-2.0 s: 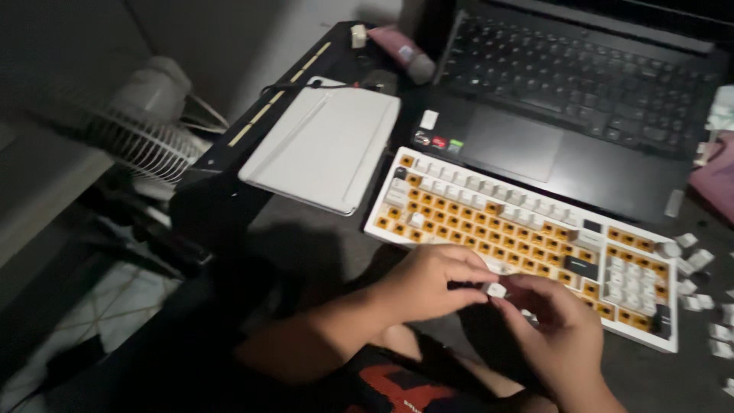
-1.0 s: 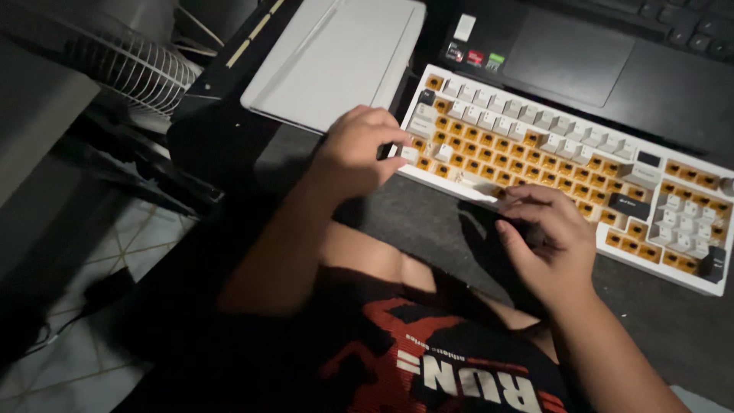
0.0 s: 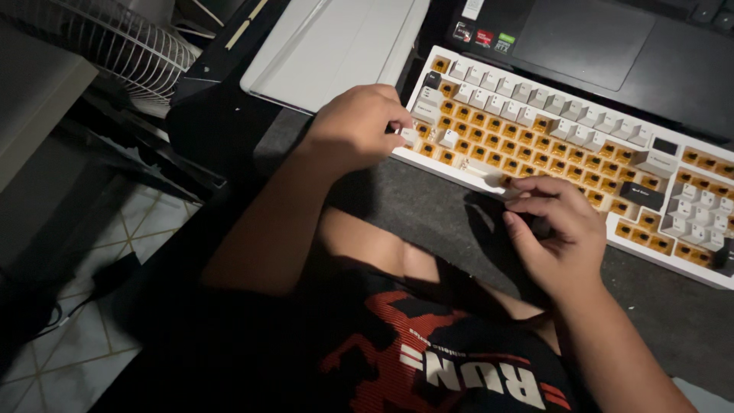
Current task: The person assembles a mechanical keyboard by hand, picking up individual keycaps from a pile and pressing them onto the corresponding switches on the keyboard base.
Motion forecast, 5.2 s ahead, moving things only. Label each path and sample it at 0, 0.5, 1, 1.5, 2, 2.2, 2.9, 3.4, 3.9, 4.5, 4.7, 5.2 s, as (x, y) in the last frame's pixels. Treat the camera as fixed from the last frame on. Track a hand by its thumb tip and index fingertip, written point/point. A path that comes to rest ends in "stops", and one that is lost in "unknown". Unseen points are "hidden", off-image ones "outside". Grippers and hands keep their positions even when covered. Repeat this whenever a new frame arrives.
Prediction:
long black spacebar keycap: hidden hidden hidden hidden hidden hidden hidden (588, 159) (502, 161) (489, 171) (489, 171) (499, 176)
left hand: (399, 143)/(403, 127) (400, 142)/(406, 129) (403, 141)/(407, 134) (413, 130)/(406, 127) (406, 141)/(412, 133) (407, 149)/(413, 128) (438, 137)/(446, 132) (505, 174)/(523, 131) (481, 167)/(486, 140) (456, 170)/(458, 151) (454, 167)/(461, 154) (459, 174)/(463, 165)
right hand: (510, 214)/(513, 208) (510, 217)/(513, 211) (510, 218)/(513, 211) (520, 218)/(525, 212) outside outside outside (595, 186)/(609, 114) (533, 186)/(534, 154) (531, 194)/(536, 186) (532, 197)/(533, 188) (534, 201)/(549, 184)

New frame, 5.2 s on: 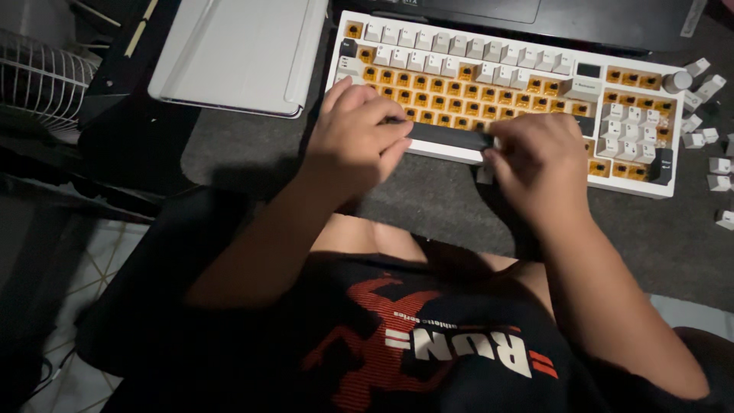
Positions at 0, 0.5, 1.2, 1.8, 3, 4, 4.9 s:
long black spacebar keycap: (447, 137) (445, 132) (439, 130) (440, 130) (440, 134) (456, 143) (464, 140)
left hand: (405, 142)/(407, 132) (407, 158)/(408, 120) (394, 129)/(398, 116) (398, 125)/(399, 115) (409, 131)/(412, 123) (441, 185)/(446, 138) (442, 186)/(449, 156)
right hand: (488, 155)/(498, 135) (480, 170)/(489, 134) (493, 148)/(498, 141) (494, 150)/(490, 137) (490, 155)/(483, 145) (470, 175)/(470, 156) (583, 205)/(583, 187)

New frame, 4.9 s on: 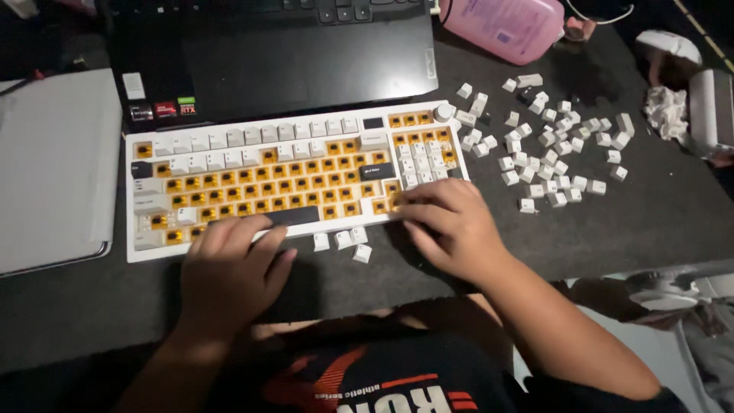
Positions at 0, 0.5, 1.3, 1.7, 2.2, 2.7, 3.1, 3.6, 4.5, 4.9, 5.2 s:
black arrow keycap: (513, 118) (513, 118) (509, 101) (448, 172) (440, 163) (431, 164) (391, 187) (396, 185) hidden hidden hidden
black arrow keycap: (524, 96) (524, 96) (524, 96) (524, 96) (524, 96) (524, 96) (524, 96) (524, 96) (524, 96) (536, 88) (546, 85)
left hand: (291, 253)/(282, 225) (293, 249)/(281, 217) (299, 242)/(285, 213) (297, 244)/(286, 210) (293, 239)/(284, 215) (293, 240)/(284, 214) (295, 239)/(287, 210) (388, 231)/(389, 193) (388, 241)/(397, 199) (393, 237)/(397, 197) (397, 239)/(398, 193)
right hand: (411, 227)/(403, 214) (495, 174)/(492, 165) (515, 111)/(521, 88) (447, 180)/(456, 160) (438, 173)/(451, 151) (436, 171)/(442, 165) (401, 196)/(399, 171) (401, 194)/(403, 164) (568, 93)/(553, 70) (549, 91)/(534, 79) (558, 90)/(548, 76)

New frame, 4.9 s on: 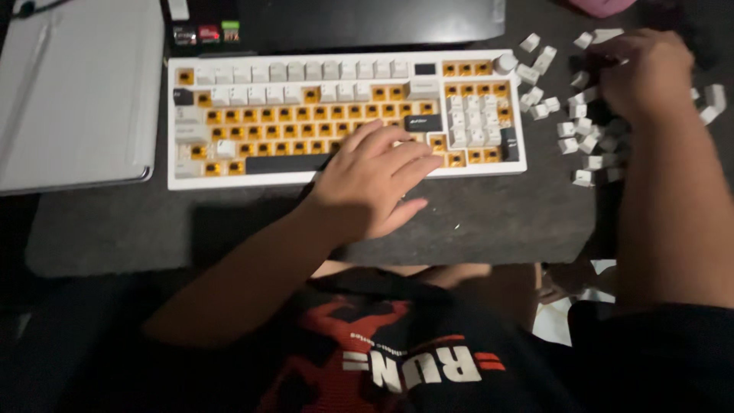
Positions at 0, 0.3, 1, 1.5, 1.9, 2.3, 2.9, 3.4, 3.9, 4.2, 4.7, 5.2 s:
black arrow keycap: (599, 62) (610, 60) (506, 135) (447, 153) (444, 158) stops
left hand: (420, 205)/(431, 164) (425, 208)/(433, 159) (418, 207)/(426, 170) (415, 206)/(420, 176) (415, 206)/(419, 179) (415, 207)/(421, 176) (416, 212)/(439, 167) (417, 212)/(441, 172) (382, 140)/(399, 130) (394, 159)/(417, 150) (397, 168)/(415, 161) (399, 174)/(422, 153)
right hand: (608, 70)/(594, 56) (618, 71)/(609, 54) (528, 141)/(519, 132) (456, 169)/(451, 154) (459, 163)/(457, 152) (452, 172)/(467, 127) (456, 164)/(470, 127) (455, 167)/(462, 135) (451, 175)/(458, 147) (457, 170)/(471, 146) (456, 164)/(456, 153) (446, 174)/(450, 164)

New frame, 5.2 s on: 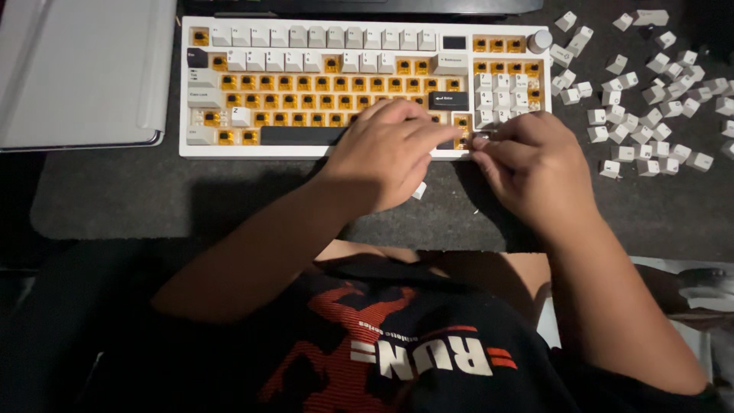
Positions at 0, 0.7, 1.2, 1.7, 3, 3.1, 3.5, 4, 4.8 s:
black arrow keycap: (647, 33) (647, 33) (647, 33) (647, 33) (647, 33) (647, 33) (647, 33) (579, 68) (469, 125)
left hand: (426, 155)/(453, 133) (414, 147)/(455, 104) (417, 164)/(459, 125) (422, 152)/(461, 124) (426, 162)/(458, 133) (425, 167)/(455, 141) (434, 176)/(461, 149) (441, 172)/(461, 143) (435, 161)/(456, 131)
right hand: (476, 158)/(481, 146) (486, 151)/(494, 147) (473, 159)/(483, 154) (474, 159)/(510, 132) (466, 170)/(509, 132) (465, 173)/(501, 139) (461, 176)/(489, 145) (648, 41)/(663, 27) (480, 139)/(485, 119)

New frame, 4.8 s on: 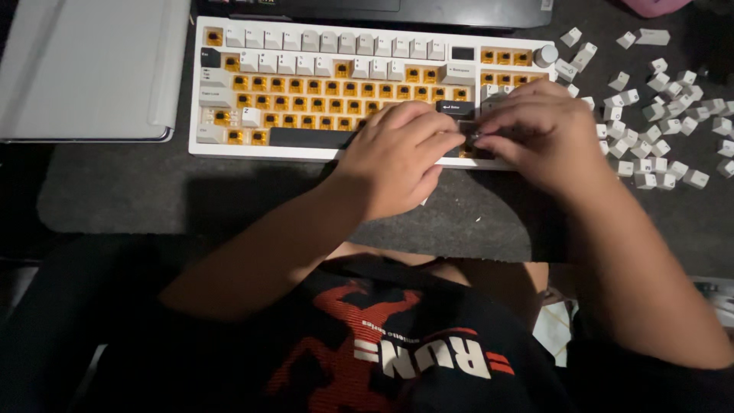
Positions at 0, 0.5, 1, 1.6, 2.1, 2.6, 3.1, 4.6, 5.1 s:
black arrow keycap: (470, 134) (461, 124) (463, 124) (466, 129) hidden hidden hidden hidden (461, 120)
left hand: (435, 169)/(457, 140) (440, 179)/(455, 124) (442, 178)/(452, 125) (448, 178)/(460, 122) (452, 191)/(466, 127) (455, 198)/(479, 130) (462, 197)/(487, 129) (463, 198)/(489, 119) (462, 200)/(495, 120)
right hand: (480, 148)/(485, 128) (471, 140)/(475, 123) (474, 141)/(475, 127) (479, 145)/(479, 133) (587, 94)/(586, 83) (699, 84)/(678, 70) (685, 71)/(670, 56) (670, 59)/(663, 36) (598, 80)/(599, 62)

